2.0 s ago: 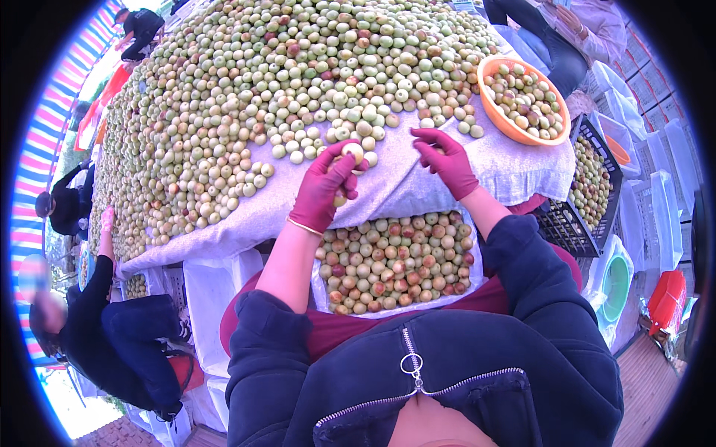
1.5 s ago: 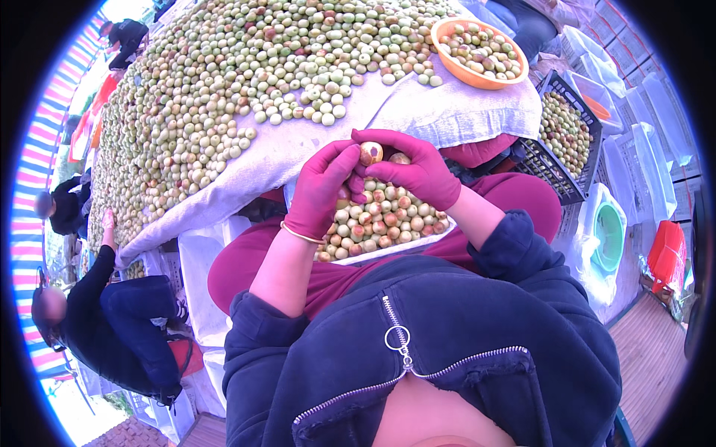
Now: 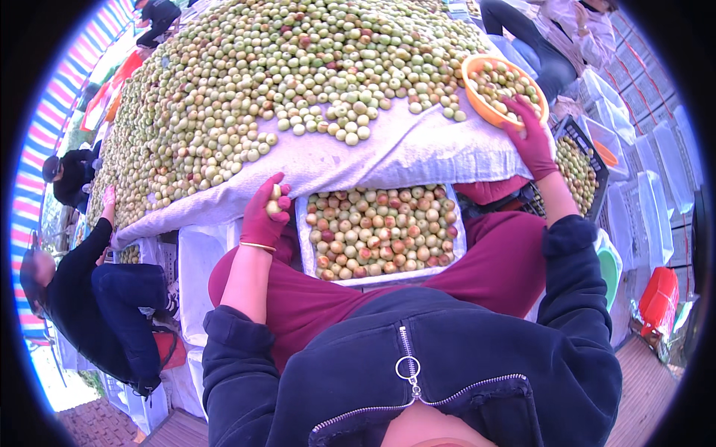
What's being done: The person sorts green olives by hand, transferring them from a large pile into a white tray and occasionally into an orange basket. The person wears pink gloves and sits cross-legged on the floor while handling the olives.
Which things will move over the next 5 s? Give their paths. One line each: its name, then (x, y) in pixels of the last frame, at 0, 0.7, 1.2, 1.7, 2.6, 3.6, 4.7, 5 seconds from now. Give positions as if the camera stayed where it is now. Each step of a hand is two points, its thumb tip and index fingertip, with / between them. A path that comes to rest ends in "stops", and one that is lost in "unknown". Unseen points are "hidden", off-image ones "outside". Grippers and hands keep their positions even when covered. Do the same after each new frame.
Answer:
handful of pale green olives: (274, 201) (259, 192) (252, 188) (247, 182) (247, 185) (234, 184) (235, 189) (237, 193)
pale green olive: hidden hidden hidden hidden (246, 137) (228, 171) (230, 176) (233, 179)
left hand: (267, 180)/(279, 174) (254, 168)/(264, 170) (244, 169)/(262, 166) (228, 171)/(247, 167) (246, 169)/(255, 163) (216, 170)/(236, 159) (216, 177)/(242, 162) (217, 180)/(246, 165)
right hand: (506, 125)/(509, 102) (295, 62)/(294, 44) (306, 64)/(306, 58) (223, 137)/(211, 129) (242, 148)/(232, 141) (242, 123)/(232, 115) (233, 145)/(232, 143) (256, 118)/(252, 116)

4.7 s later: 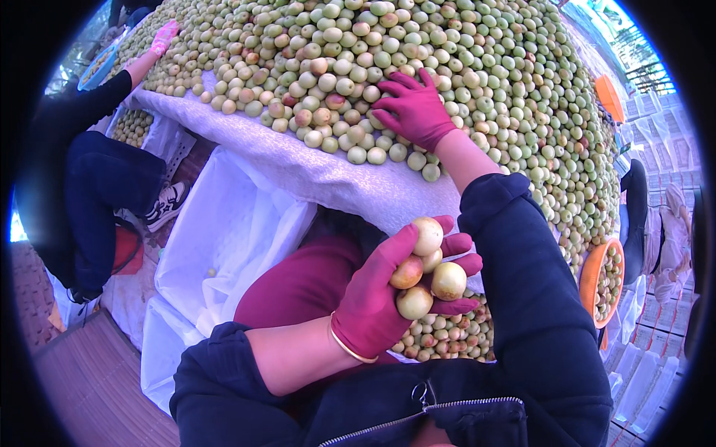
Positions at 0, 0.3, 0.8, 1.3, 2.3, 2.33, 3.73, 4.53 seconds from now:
handful of pale green olives: (425, 272) (429, 287) (432, 289) (423, 269) (356, 152) (358, 151) (443, 284) (449, 365)
pale green olive: (425, 236) (433, 252) (436, 254) (421, 233) (353, 129) (354, 128) (457, 260) (525, 353)
reddish olive: (335, 102) (335, 102) (365, 105) (406, 111) (466, 328) (467, 328) hidden hidden
left hand: (407, 222)/(449, 223) (416, 241)/(456, 240) (421, 243)/(462, 241) (405, 218)/(446, 215) (331, 137)/(365, 113) (331, 137)/(366, 113) (448, 254)/(468, 259) (470, 334)/(482, 343)
right hand: (382, 113)/(381, 107) (435, 110)/(431, 102) (339, 124)/(332, 111) (421, 107)/(402, 90) (460, 333)/(469, 315) (460, 334)/(469, 315) (525, 324)/(530, 310) (537, 357)/(519, 338)

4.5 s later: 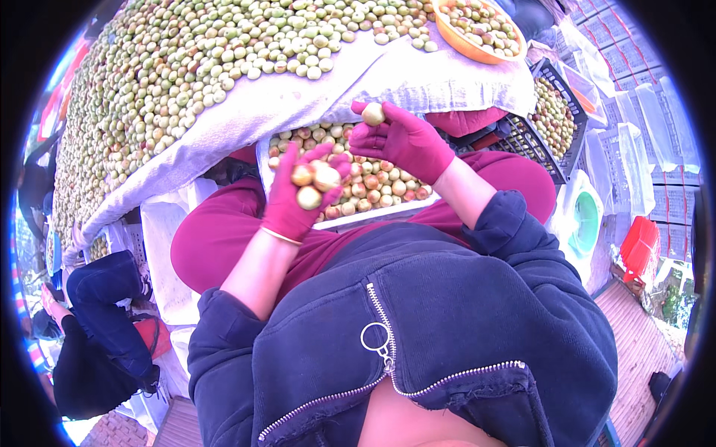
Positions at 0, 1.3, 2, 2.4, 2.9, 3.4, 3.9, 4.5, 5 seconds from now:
handful of pale green olives: (314, 183) (235, 139) (272, 143) (292, 146) (278, 138) (273, 138) (281, 140) (306, 148) (310, 152)
pale green olive: (373, 114) (420, 168) hidden hidden hidden hidden hidden hidden hidden
left hand: (290, 144)/(331, 145) (214, 120)/(242, 104) (242, 120)/(280, 111) (271, 120)/(304, 118) (257, 115)/(289, 111) (253, 115)/(284, 110) (257, 119)/(292, 114) (292, 129)/(316, 130) (324, 156)/(315, 134)
right hand: (386, 105)/(352, 110) (425, 177)/(420, 162) (386, 154)/(381, 135) (308, 153)/(292, 134) (425, 185)/(421, 168) (424, 188)/(418, 179) (415, 191)/(412, 182) (323, 156)/(312, 131) (325, 160)/(322, 138)

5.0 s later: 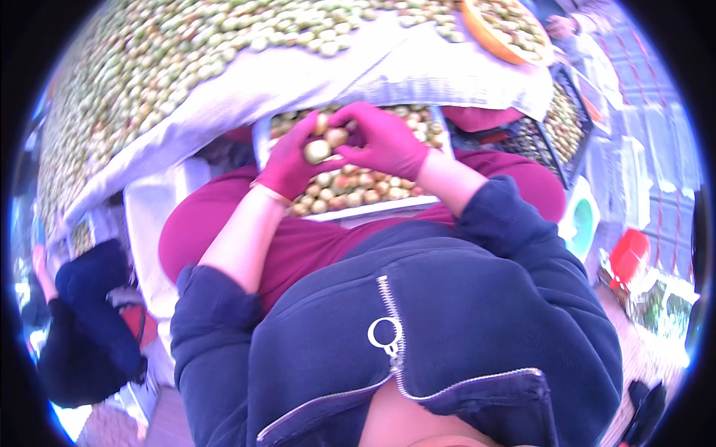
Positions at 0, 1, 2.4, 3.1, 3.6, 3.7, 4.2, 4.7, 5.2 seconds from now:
handful of pale green olives: (322, 139) (325, 157) (315, 113) (316, 108) (315, 117) (326, 123) hidden hidden hidden
dark red olive: hidden hidden hidden hidden hidden hidden (364, 122) (317, 128) (314, 127)
left hand: (338, 144)/(329, 119) (327, 116)/(351, 136) (308, 104)/(319, 97) (298, 108)/(315, 92) (302, 109)/(322, 115) (315, 109)/(329, 120) (273, 133)/(275, 117) (270, 127)/(269, 105) (274, 127)/(271, 104)
right hand: (339, 150)/(336, 124) (337, 153)/(327, 121) (446, 182)/(440, 168) (441, 187)/(440, 175) (407, 147)/(401, 121) (372, 140)/(363, 103) (357, 132)/(356, 112) (319, 140)/(311, 124) (319, 135)/(308, 118)

